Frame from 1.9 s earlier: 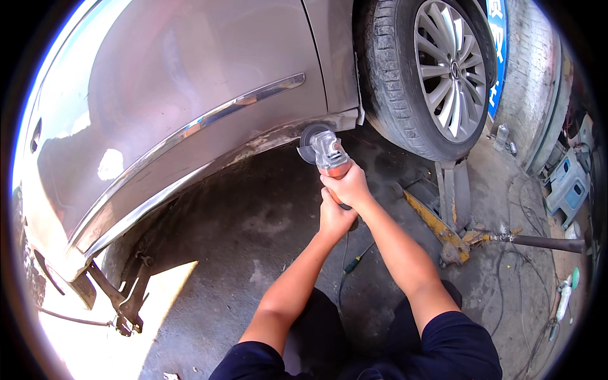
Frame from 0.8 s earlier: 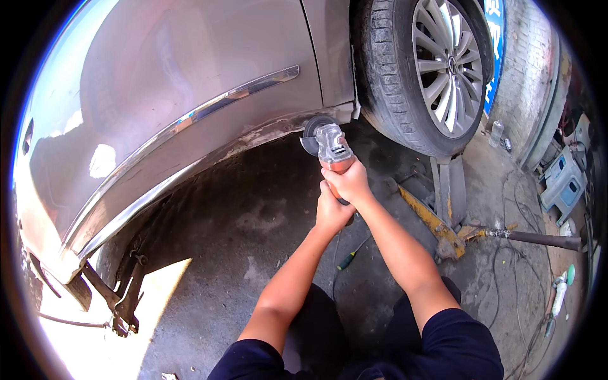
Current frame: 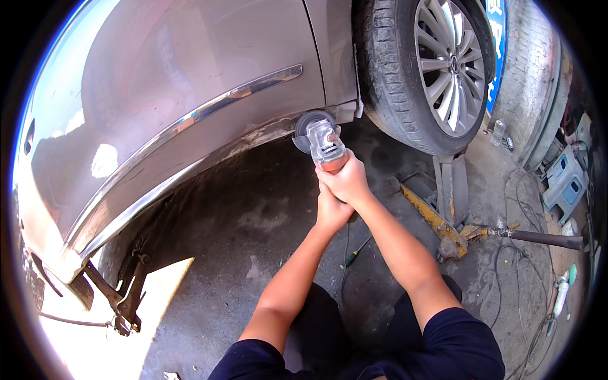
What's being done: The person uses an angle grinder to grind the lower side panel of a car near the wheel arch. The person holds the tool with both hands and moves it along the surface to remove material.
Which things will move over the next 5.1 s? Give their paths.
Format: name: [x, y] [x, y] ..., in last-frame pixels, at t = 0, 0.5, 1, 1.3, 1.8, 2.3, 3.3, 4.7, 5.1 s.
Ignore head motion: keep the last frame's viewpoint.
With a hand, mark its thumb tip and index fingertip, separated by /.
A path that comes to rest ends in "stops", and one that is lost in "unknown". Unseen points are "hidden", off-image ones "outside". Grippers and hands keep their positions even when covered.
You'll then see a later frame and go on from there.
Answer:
left hand: [361, 193]/[327, 165] [356, 192]/[323, 170] [349, 191]/[323, 178] [351, 192]/[324, 179] stops
right hand: [318, 168]/[331, 155] [310, 171]/[321, 158] [308, 172]/[316, 157] [309, 172]/[316, 159] [312, 171]/[319, 156] [311, 170]/[320, 156] [312, 170]/[323, 156] stops

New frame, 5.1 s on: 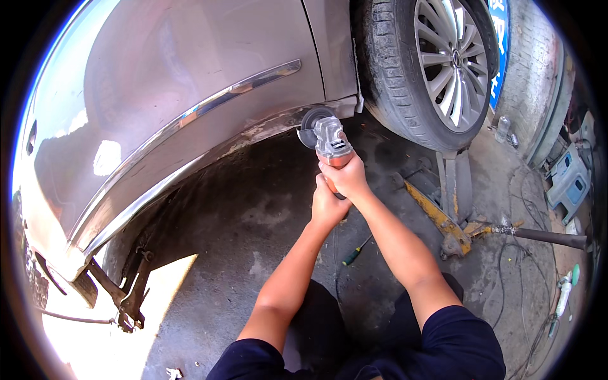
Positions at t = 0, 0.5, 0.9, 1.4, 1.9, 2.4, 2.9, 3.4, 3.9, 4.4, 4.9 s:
orange and silver angle grinder: [333, 149] [327, 150] [327, 150] [325, 150] [324, 149] [325, 149] [318, 151] stops
left hand: [355, 191]/[330, 176] [356, 188]/[330, 171] [357, 189]/[328, 167] [356, 188]/[325, 165] [352, 186]/[314, 160] [356, 187]/[325, 164] [352, 186]/[316, 164] [351, 186]/[313, 163] [346, 186]/[317, 169] [343, 188]/[319, 173] [344, 186]/[314, 168]
right hand: [319, 163]/[328, 151] [316, 165]/[327, 151] [316, 163]/[330, 151] [314, 164]/[327, 152] [309, 164]/[323, 151] [313, 163]/[326, 151] [306, 167]/[320, 153] [305, 168]/[318, 153] stops

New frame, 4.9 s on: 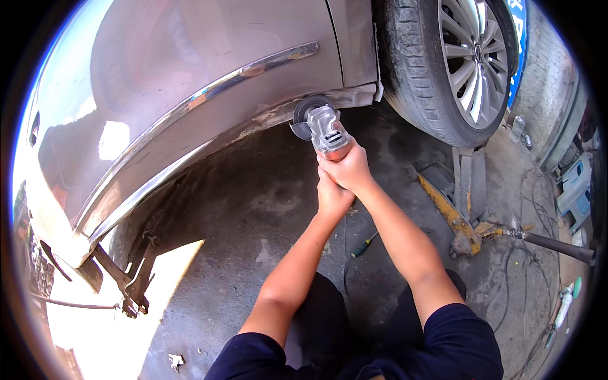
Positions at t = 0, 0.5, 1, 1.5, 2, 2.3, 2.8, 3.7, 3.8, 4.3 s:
orange and silver angle grinder: [330, 139] [323, 141] [319, 142] [321, 141] [323, 141] [320, 139] [327, 138] [303, 147] [306, 145] [349, 136]
left hand: [358, 177]/[328, 157] [354, 177]/[316, 154] [354, 177]/[321, 154] [356, 178]/[319, 152] [356, 178]/[333, 158] [357, 177]/[337, 158] [362, 179]/[331, 152] [345, 181]/[331, 163] [347, 180]/[333, 162] [373, 180]/[343, 150]
right hand: [318, 157]/[330, 142] [311, 159]/[324, 145] [307, 159]/[321, 144] [310, 159]/[324, 144] [311, 158]/[326, 143] [310, 158]/[325, 143] [315, 155]/[331, 142] [296, 165]/[313, 151] [299, 162]/[316, 148] [335, 150]/[350, 140]

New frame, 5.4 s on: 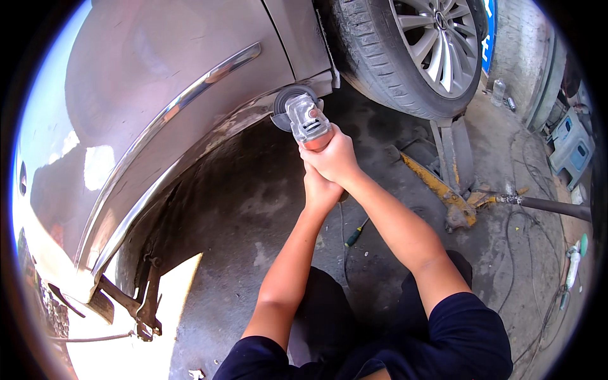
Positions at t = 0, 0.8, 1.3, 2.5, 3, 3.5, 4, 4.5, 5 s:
orange and silver angle grinder: [312, 129] [322, 128] [322, 127] [343, 117] [344, 117] [342, 116] [341, 117] stops
left hand: [349, 168]/[317, 144] [360, 173]/[337, 144] [364, 177]/[348, 147] [399, 171]/[371, 143] [400, 170]/[372, 144] [400, 169]/[371, 142] [401, 168]/[371, 142] [402, 165]/[372, 140] [393, 168]/[362, 147]
right hand: [300, 146]/[315, 133] [310, 146]/[332, 134] [310, 147]/[337, 135] [331, 141]/[352, 124] [333, 141]/[352, 123] [331, 140]/[349, 122] [330, 141]/[349, 122] [331, 141]/[350, 121] [335, 144]/[346, 124]

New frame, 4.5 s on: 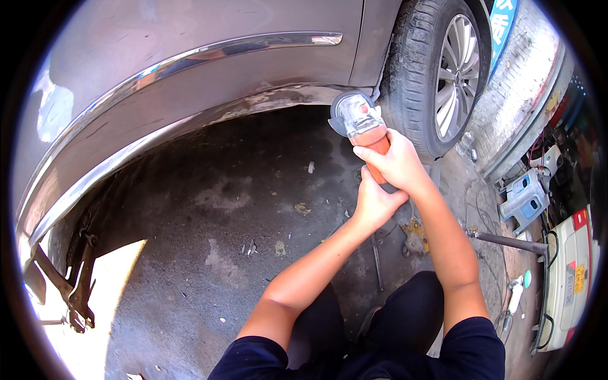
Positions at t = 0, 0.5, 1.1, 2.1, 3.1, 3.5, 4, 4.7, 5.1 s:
orange and silver angle grinder: [367, 132] [362, 136] [343, 148] [339, 147] [335, 146] [333, 146] [328, 148] stops
left hand: [411, 189]/[383, 161] [396, 190]/[368, 164] [358, 193]/[335, 174] [345, 191]/[322, 176] [341, 189]/[319, 174] [336, 187]/[314, 172] [329, 188]/[306, 169] stops
right hand: [358, 151]/[372, 138] [355, 154]/[363, 140] [331, 160]/[338, 149] [334, 156]/[329, 145] [331, 156]/[324, 144] [331, 156]/[323, 143] stops

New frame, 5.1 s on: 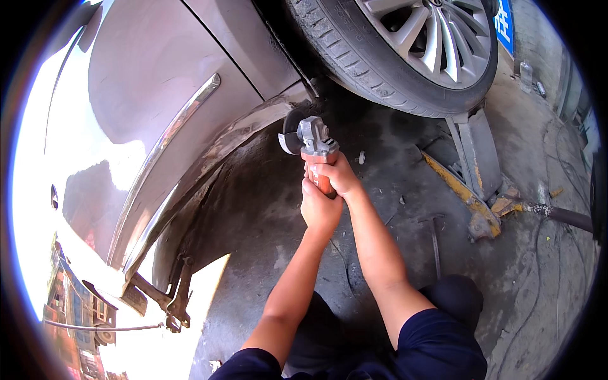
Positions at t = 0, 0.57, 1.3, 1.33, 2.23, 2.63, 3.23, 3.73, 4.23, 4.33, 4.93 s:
orange and silver angle grinder: [319, 152] [329, 148] [312, 165] [311, 165] [290, 160] [304, 150] [294, 160] [299, 156] [313, 154] [312, 156] [325, 149]
left hand: [339, 188]/[309, 177] [342, 187]/[313, 173] [305, 206]/[289, 185] [303, 206]/[288, 184] [275, 203]/[263, 175] [285, 198]/[272, 168] [283, 203]/[269, 186] [296, 203]/[277, 183] [318, 199]/[294, 185] [328, 199]/[301, 187] [358, 195]/[329, 177]
right hand: [312, 167]/[305, 156] [322, 162]/[314, 151] [312, 171]/[299, 163] [312, 170]/[299, 162] [292, 161]/[278, 157] [303, 155]/[289, 151] [292, 164]/[280, 162] [300, 160]/[286, 158] [307, 161]/[300, 157] [305, 166]/[301, 158] [310, 163]/[323, 151]

